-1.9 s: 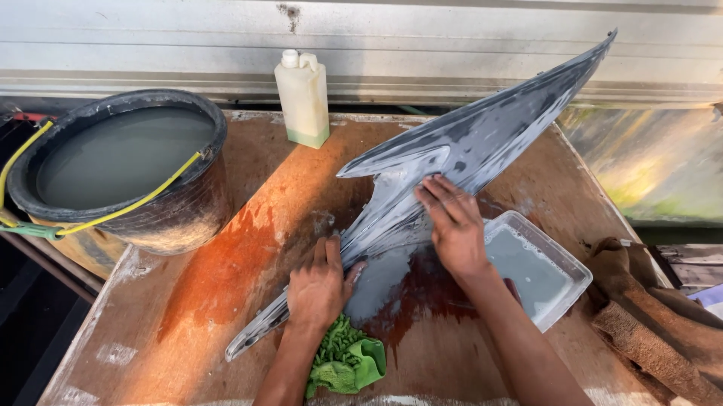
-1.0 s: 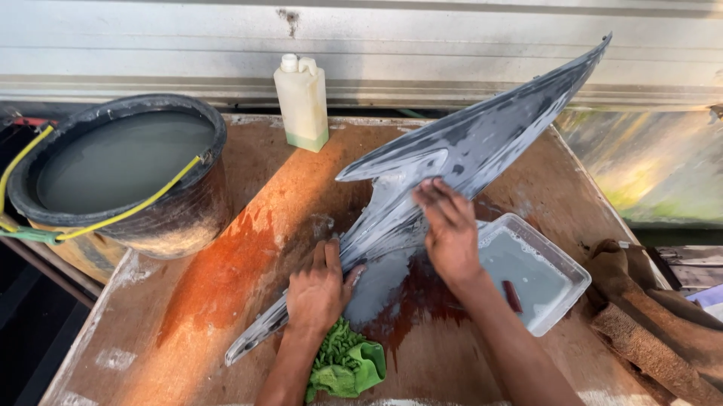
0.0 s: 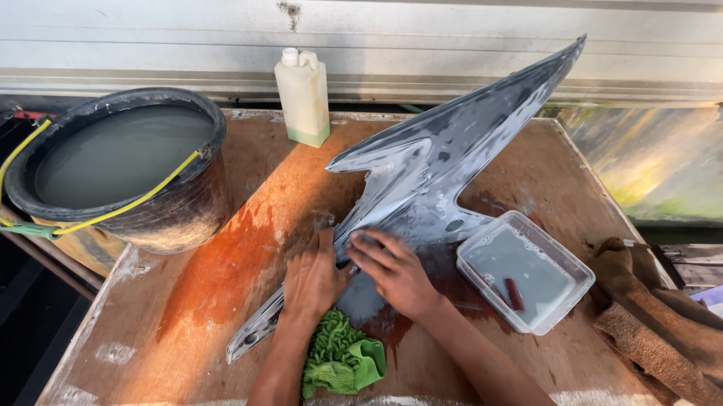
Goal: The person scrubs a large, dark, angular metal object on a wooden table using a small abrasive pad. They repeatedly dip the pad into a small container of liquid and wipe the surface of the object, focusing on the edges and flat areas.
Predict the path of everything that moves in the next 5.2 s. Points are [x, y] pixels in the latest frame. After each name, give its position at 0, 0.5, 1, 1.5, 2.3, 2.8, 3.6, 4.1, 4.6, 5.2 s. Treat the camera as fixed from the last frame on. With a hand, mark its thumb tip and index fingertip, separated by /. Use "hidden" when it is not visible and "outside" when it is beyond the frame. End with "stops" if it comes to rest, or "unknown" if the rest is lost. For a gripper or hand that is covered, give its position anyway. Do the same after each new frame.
large grey angular fairing panel: [420, 186] [407, 190] [399, 193] [398, 194] [400, 198] [397, 196] [388, 190] [397, 184] [396, 177] [411, 190]
small abrasive pad: [361, 239] [359, 231] [359, 226] [396, 237] [418, 212] [404, 212] [394, 197] [399, 189] hidden hidden
left hand: [353, 265]/[327, 239] [356, 267]/[326, 243] [360, 271]/[322, 245] [360, 274]/[320, 243] [355, 275]/[316, 240] [360, 282]/[323, 229] [329, 296]/[294, 249] [352, 284]/[313, 247] [361, 279]/[323, 239] [363, 287]/[328, 245]
right hand: [380, 254]/[349, 240] [382, 245]/[350, 233] [382, 243]/[346, 234] [414, 253]/[384, 239] [435, 230]/[408, 216] [412, 235]/[388, 221] [396, 226]/[380, 203] [393, 211]/[386, 194] [381, 215]/[382, 191] [416, 225]/[413, 205]

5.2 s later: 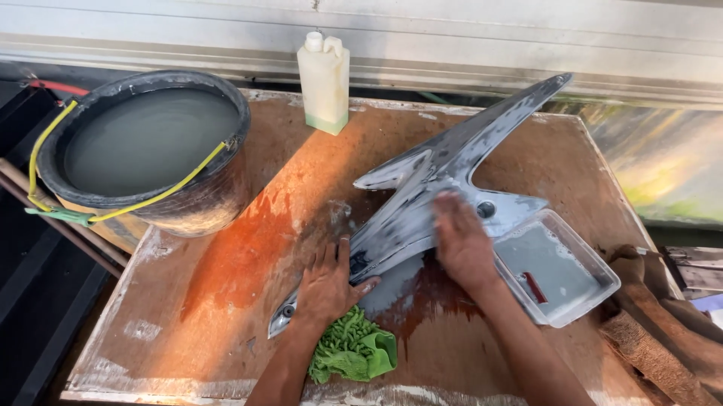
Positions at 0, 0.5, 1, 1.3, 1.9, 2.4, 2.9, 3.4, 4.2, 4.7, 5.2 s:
small abrasive pad: hidden hidden hidden [399, 250] [439, 243] [456, 235] [458, 233] [446, 233] [413, 246] [434, 229] [444, 231]
left hand: [377, 282]/[342, 238] [376, 283]/[344, 238] [377, 283]/[343, 239] [381, 285]/[345, 238] [379, 282]/[344, 237] [382, 281]/[346, 237] [380, 283]/[345, 236] [379, 279]/[343, 235] [358, 249]/[340, 247] [358, 249]/[341, 248] [367, 261]/[340, 240]
right hand: [435, 223]/[433, 203] [417, 256]/[431, 222] [430, 260]/[426, 231] [408, 271]/[390, 255] [438, 259]/[428, 245] [449, 251]/[441, 241] [460, 244]/[448, 234] [444, 253]/[430, 238] [411, 260]/[399, 250] [429, 254]/[418, 232] [441, 253]/[429, 235]

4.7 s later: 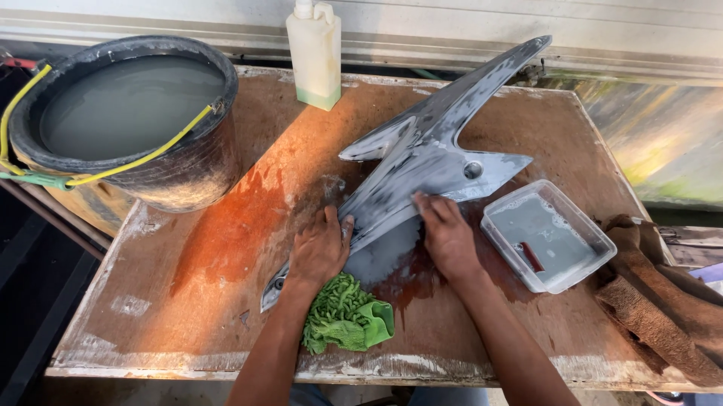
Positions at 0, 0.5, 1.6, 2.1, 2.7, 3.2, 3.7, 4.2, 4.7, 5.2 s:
small abrasive pad: [424, 200] [434, 202] [384, 232] [380, 234] [392, 226] [394, 225] [379, 235] [388, 229] [412, 217] [429, 205]
left hand: [348, 219]/[330, 220] [358, 231]/[330, 213] [370, 252]/[331, 210] stops
right hand: [418, 225]/[408, 203] [430, 223]/[419, 206] [393, 244]/[376, 233] [398, 249]/[376, 234] [407, 242]/[389, 226] [412, 240]/[393, 223] [396, 250]/[367, 239] [398, 246]/[383, 221] [417, 234]/[401, 219] [432, 222]/[418, 207]

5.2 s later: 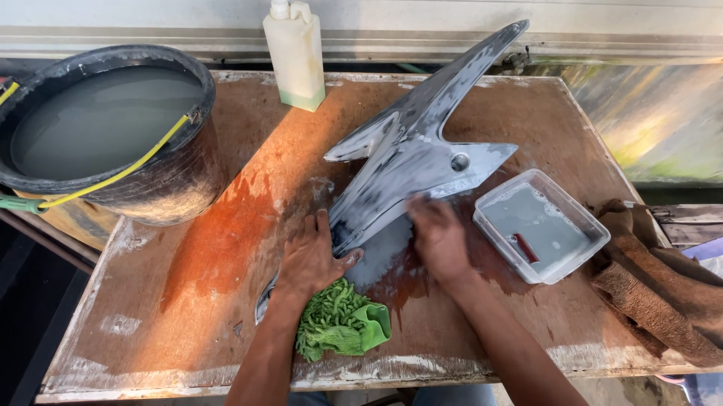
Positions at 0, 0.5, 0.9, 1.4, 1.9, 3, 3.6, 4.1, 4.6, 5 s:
small abrasive pad: [417, 203] [437, 195] [430, 196] [420, 203] [397, 214] [419, 203] [433, 197] [425, 196] [426, 197] [409, 205]
right hand: [421, 220]/[406, 206] [440, 217]/[422, 202] [433, 222]/[415, 204] [425, 225]/[405, 207] [412, 242]/[389, 220] [423, 224]/[404, 207] [438, 217]/[418, 196] [430, 219]/[409, 199] [424, 214]/[409, 198] [413, 219]/[398, 203]

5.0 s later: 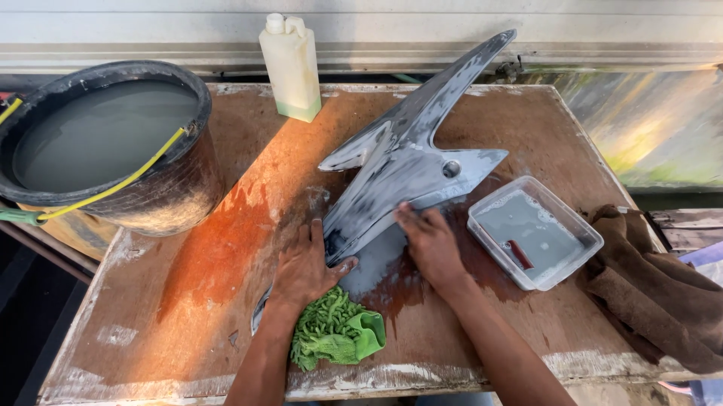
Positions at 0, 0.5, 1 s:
small abrasive pad: [404, 211] [419, 202] [423, 199]
right hand: [409, 224]/[394, 209] [423, 220]/[406, 205] [421, 215]/[407, 202]

